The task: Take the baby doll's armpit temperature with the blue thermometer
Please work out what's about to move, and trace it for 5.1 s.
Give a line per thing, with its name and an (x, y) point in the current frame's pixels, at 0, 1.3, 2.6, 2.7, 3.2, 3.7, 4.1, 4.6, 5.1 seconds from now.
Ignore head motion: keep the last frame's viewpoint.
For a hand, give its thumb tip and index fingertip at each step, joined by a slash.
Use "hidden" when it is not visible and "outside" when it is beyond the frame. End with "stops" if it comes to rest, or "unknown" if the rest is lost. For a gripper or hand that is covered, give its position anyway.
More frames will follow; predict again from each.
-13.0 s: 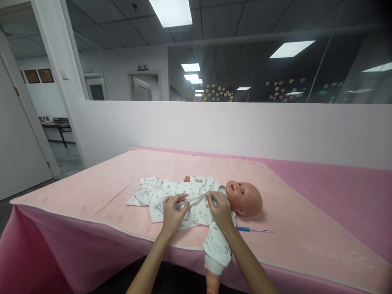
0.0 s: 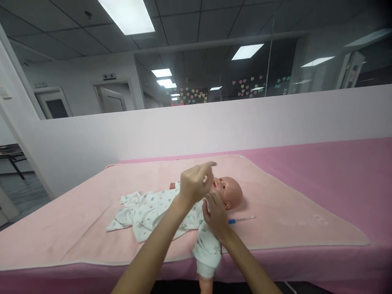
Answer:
blue thermometer: (241, 220) (216, 185) hidden hidden hidden hidden hidden hidden hidden
doll's white patterned onesie: (183, 214) (188, 207) (185, 209) stops
left hand: (209, 175)/(216, 170) (187, 180)/(186, 185) (168, 212)/(173, 214) (174, 217)/(177, 218) (186, 184)/(184, 187) (183, 184)/(179, 193) stops

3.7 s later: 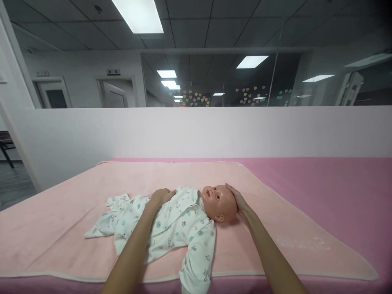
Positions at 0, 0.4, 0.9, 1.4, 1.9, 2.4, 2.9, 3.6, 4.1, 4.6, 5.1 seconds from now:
right hand: (224, 184)/(217, 190) (227, 184)/(222, 187) (227, 186)/(219, 188) (231, 184)/(227, 184) (231, 184)/(225, 185) (227, 185)/(223, 190) (227, 187)/(221, 188) (231, 184)/(223, 184) stops

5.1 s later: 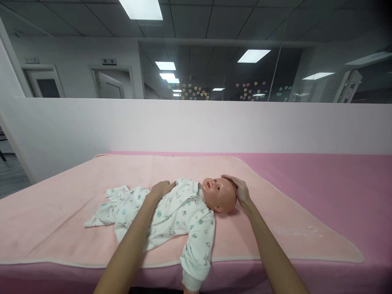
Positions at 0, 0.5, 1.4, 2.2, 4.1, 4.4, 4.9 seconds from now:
blue thermometer: hidden hidden hidden hidden (194, 146) (201, 176) (235, 227)
right hand: (231, 178)/(223, 177) (229, 179)/(222, 178) (230, 178)/(223, 178) (228, 179)/(222, 181) (210, 154)/(207, 154) (227, 179)/(223, 177) (242, 223)/(239, 217)

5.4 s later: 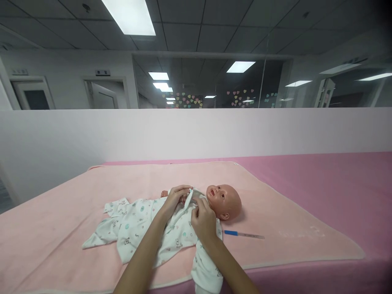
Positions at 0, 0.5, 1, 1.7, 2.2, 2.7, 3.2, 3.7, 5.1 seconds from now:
left hand: (191, 190)/(194, 188) (197, 200)/(199, 198) (198, 201)/(202, 201) (198, 200)/(200, 203) (201, 205)/(201, 203) (198, 202)/(199, 203) (196, 200)/(198, 200) stops
right hand: (199, 206)/(191, 199) (201, 204)/(196, 198) (203, 204)/(196, 201) (202, 204)/(197, 200) (202, 203)/(198, 200) (201, 203)/(198, 200) (200, 203)/(200, 197) (201, 203)/(199, 199) (200, 204)/(195, 199)

